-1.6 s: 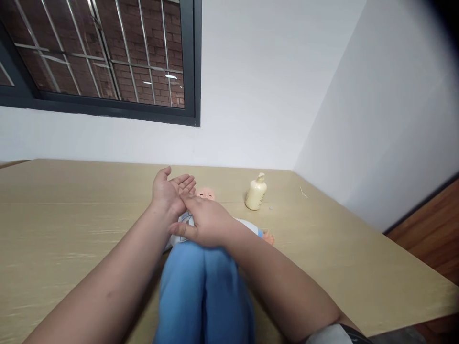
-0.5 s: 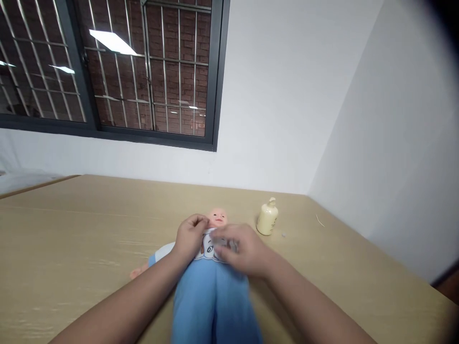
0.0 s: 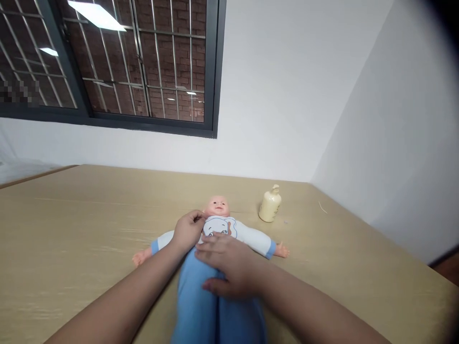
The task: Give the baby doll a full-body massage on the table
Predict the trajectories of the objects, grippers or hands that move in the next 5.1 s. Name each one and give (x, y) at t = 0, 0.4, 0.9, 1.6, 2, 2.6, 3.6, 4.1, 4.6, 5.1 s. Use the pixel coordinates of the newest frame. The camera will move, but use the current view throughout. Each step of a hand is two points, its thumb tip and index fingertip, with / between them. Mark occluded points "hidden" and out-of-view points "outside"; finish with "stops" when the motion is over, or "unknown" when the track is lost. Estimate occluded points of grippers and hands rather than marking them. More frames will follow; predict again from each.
left hand: (204, 220)/(208, 221) (204, 220)/(208, 216) (222, 263)/(238, 253) (207, 223)/(211, 229) (205, 220)/(208, 228) (205, 220)/(208, 226) (222, 248)/(232, 230) (204, 221)/(208, 226) (204, 221)/(208, 226) (204, 219)/(204, 218)
right hand: (204, 290)/(194, 255) (224, 235)/(217, 223) (233, 226)/(226, 223) (233, 226)/(225, 220) (215, 283)/(198, 265) (217, 252)/(210, 228) (233, 225)/(226, 217) (232, 233)/(225, 218) (207, 278)/(199, 241) (231, 226)/(225, 218)

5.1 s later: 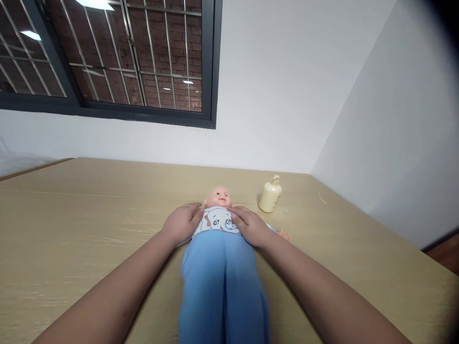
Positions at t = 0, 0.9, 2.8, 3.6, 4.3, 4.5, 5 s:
baby doll in white top and blue pants: (221, 245) (221, 246) (219, 248) (215, 231) (215, 226) stops
left hand: (205, 210)/(205, 209) (211, 215)/(217, 218) (188, 242)/(208, 215) (184, 215)/(177, 212) (170, 209)/(166, 213) (170, 209)/(165, 216) (169, 208)/(169, 212)
right hand: (232, 216)/(226, 209) (234, 214)/(227, 211) (246, 239)/(229, 216) (254, 225)/(257, 222) (268, 216)/(268, 219) (266, 215)/(268, 219) (263, 215)/(266, 222)

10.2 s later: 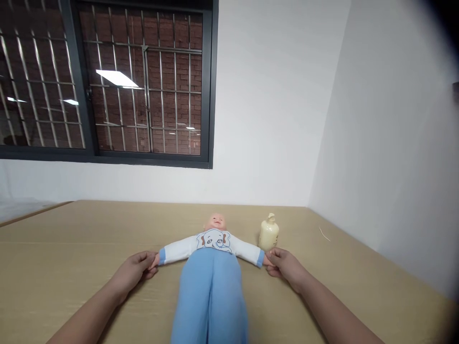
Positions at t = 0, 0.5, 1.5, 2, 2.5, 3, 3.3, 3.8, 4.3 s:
baby doll in white top and blue pants: (212, 268) (213, 267) (212, 269) (213, 272) (212, 275) stops
left hand: (161, 253)/(156, 267) (164, 255)/(157, 265) (165, 258)/(158, 265) (161, 259)/(157, 266) (164, 259)/(157, 266) stops
right hand: (266, 253)/(271, 260) (264, 260)/(272, 261) (263, 264)/(269, 264) (266, 256)/(270, 262) (263, 264)/(268, 264) stops

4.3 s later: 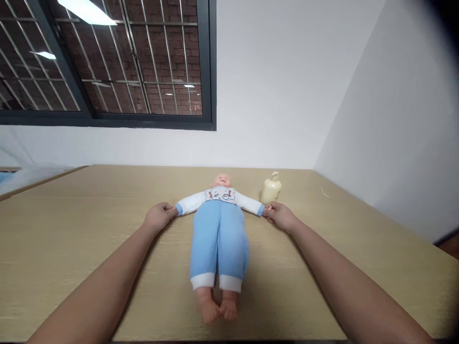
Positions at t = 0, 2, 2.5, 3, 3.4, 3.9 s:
left hand: (179, 211)/(173, 215) (208, 220)/(207, 198) (180, 205)/(176, 203) (191, 204)/(189, 196) (210, 225)/(210, 201) (173, 197)/(178, 194)
right hand: (263, 211)/(266, 214) (241, 224)/(241, 201) (268, 201)/(269, 203) (259, 203)/(261, 195) (238, 232)/(235, 206) (278, 191)/(263, 195)

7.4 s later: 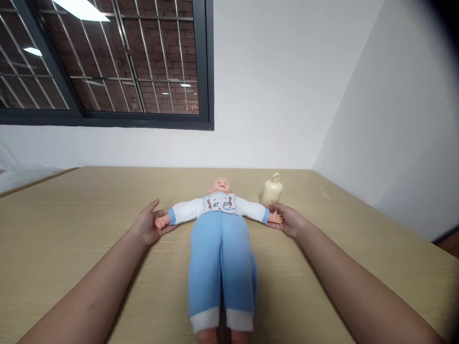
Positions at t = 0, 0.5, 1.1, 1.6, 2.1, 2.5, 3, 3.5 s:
left hand: (161, 202)/(174, 210) (202, 218)/(204, 205) (166, 200)/(179, 201) (163, 202)/(174, 206) (212, 231)/(211, 206) (166, 197)/(179, 198) (160, 201)/(174, 205) (197, 215)/(204, 204)
right hand: (271, 203)/(265, 208) (247, 219)/(238, 211) (273, 197)/(260, 198) (271, 200)/(264, 205) (237, 236)/(235, 209) (275, 194)/(258, 198) (282, 194)/(265, 203) (245, 222)/(237, 207)

